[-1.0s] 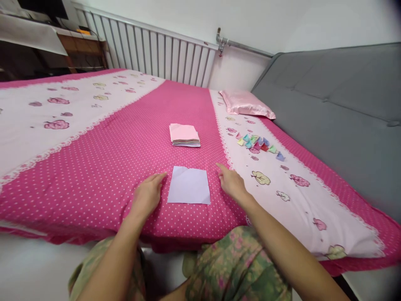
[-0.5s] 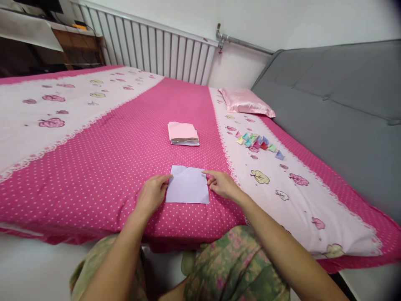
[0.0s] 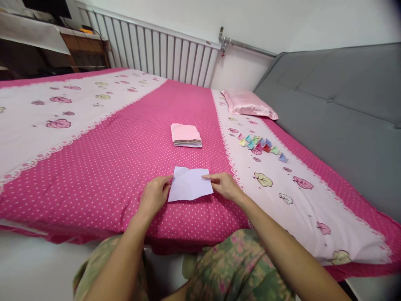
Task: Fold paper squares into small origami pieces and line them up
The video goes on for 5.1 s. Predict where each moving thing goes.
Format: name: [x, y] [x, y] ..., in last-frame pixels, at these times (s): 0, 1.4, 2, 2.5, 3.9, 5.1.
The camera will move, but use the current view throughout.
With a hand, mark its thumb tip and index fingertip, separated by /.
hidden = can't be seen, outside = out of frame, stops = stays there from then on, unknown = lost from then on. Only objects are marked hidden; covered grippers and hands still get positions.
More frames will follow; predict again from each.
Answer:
lavender paper square: [190, 185] [192, 184] [193, 186] [196, 196] [203, 199] [198, 185]
left hand: [168, 186]/[174, 177] [181, 185]/[184, 175] [180, 188]/[182, 180] [173, 179]/[185, 175] [200, 210]/[202, 214] [180, 184]/[180, 182]
right hand: [208, 184]/[202, 177] [209, 175]/[212, 181] [205, 184]/[204, 176] [208, 185]/[212, 186] [207, 178]/[207, 174] [210, 178]/[209, 171]

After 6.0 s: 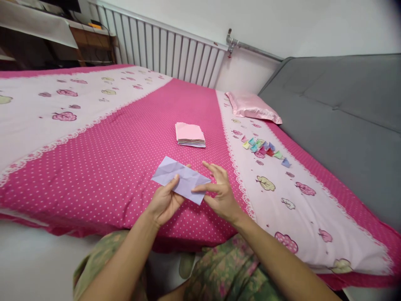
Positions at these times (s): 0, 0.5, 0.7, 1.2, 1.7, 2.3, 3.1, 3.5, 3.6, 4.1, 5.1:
lavender paper square: [182, 180] [183, 178] [182, 177] [184, 176] [183, 174] [187, 174] [200, 194] [198, 192] [197, 191] [194, 192] [197, 189]
left hand: [180, 175]/[186, 166] [184, 178]/[192, 172] [192, 189]/[195, 177] [194, 187]/[198, 181] [192, 184]/[194, 180] [191, 182]/[192, 182] [201, 198]/[202, 196] [198, 193]/[199, 188] [197, 192]/[198, 187] [196, 191]/[193, 188] [188, 191]/[193, 193]
right hand: [201, 191]/[192, 189] [198, 192]/[193, 187] [198, 189]/[194, 185] [202, 184]/[206, 186] [200, 186]/[203, 179] [194, 195]/[197, 192] [209, 177]/[209, 174] [207, 179]/[203, 177] [204, 185]/[201, 178] [201, 189]/[200, 183] [206, 190]/[201, 188]

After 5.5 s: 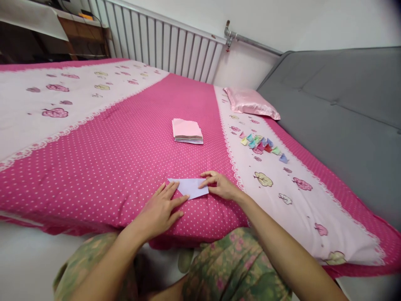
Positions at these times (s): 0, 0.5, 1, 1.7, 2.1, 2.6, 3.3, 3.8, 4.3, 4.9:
lavender paper square: [191, 187] [186, 187] [188, 187] [187, 185] [188, 185] [187, 185] [187, 186] [192, 174] [186, 176] [189, 190]
left hand: [181, 211]/[189, 196] [181, 216]/[188, 198] [189, 207]/[188, 198] [199, 216]/[194, 191] [199, 212]/[194, 187] [199, 218]/[197, 191] [198, 217]/[197, 191] [187, 191]/[181, 172] [184, 184]/[184, 180] [187, 188]/[191, 181]
right hand: [205, 189]/[199, 187] [199, 185]/[200, 185] [193, 185]/[199, 180] [202, 181]/[202, 178] [206, 179]/[202, 178] [199, 174]/[197, 175] [197, 182]/[195, 178] [199, 176]/[200, 168] [195, 185]/[197, 175] [197, 191]/[194, 176]

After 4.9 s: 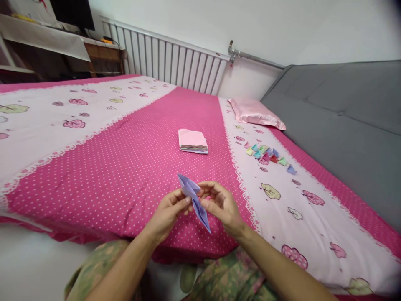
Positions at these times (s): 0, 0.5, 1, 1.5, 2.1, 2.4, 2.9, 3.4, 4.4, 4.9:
lavender paper square: [195, 201] [194, 194] [199, 198] [197, 202] [198, 208] [198, 202] [192, 196] [196, 204] [205, 200] [199, 218]
left hand: [193, 198]/[197, 191] [192, 197]/[196, 192] [192, 195]/[197, 193] [199, 202]/[199, 190] [196, 206]/[199, 188] [194, 198]/[195, 184] [192, 197]/[190, 181] [200, 206]/[193, 182] [204, 216]/[203, 209] [204, 209]/[199, 219]
right hand: [203, 202]/[200, 186] [202, 204]/[198, 187] [198, 202]/[196, 191] [200, 203]/[196, 192] [203, 201]/[195, 193] [207, 199]/[196, 189] [203, 207]/[188, 187] [201, 194]/[200, 191] [209, 185]/[207, 187] [197, 199]/[195, 198]

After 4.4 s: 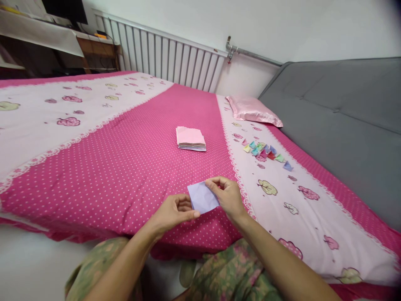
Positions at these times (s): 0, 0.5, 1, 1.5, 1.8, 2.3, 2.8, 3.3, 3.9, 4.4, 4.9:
lavender paper square: [203, 197] [197, 214] [191, 199] [196, 194] [195, 191] [194, 193] [194, 192] [195, 192] [196, 195] [197, 195] [192, 201]
left hand: [202, 213]/[201, 206] [202, 206]/[197, 216] [192, 191]/[194, 199] [193, 193]/[195, 188] [188, 190]/[185, 175] [182, 192]/[187, 191] [183, 201]/[188, 189] [185, 195]/[187, 190] [190, 194]/[190, 194] [192, 193]/[191, 182] [194, 198]/[192, 199]
right hand: [207, 182]/[205, 184] [195, 197]/[193, 196] [200, 190]/[198, 194] [204, 186]/[203, 190] [206, 185]/[203, 180] [201, 209]/[195, 188] [205, 198]/[199, 187] [208, 196]/[200, 186] [201, 193]/[200, 192] [201, 190]/[208, 189] [196, 196]/[200, 188]

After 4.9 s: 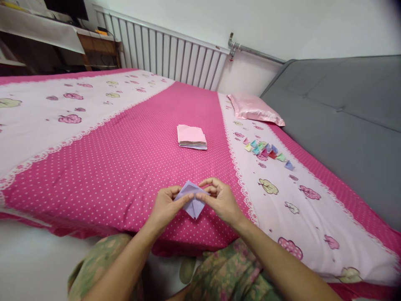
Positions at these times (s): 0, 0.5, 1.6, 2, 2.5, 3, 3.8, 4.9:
lavender paper square: [192, 199] [198, 214] [196, 195] [194, 207] [190, 200] [189, 201] [197, 204] [199, 194]
left hand: [195, 196]/[192, 197] [201, 207]/[195, 211] [192, 187]/[197, 197] [194, 194]/[193, 192] [186, 188]/[184, 190] [187, 189]/[185, 191] [193, 197]/[193, 191] [192, 189]/[198, 192]
right hand: [197, 195]/[200, 186] [195, 197]/[197, 199] [203, 186]/[202, 182] [200, 194]/[198, 186] [205, 186]/[197, 182] [203, 196]/[194, 192] [198, 195]/[203, 187] [194, 199]/[195, 191]

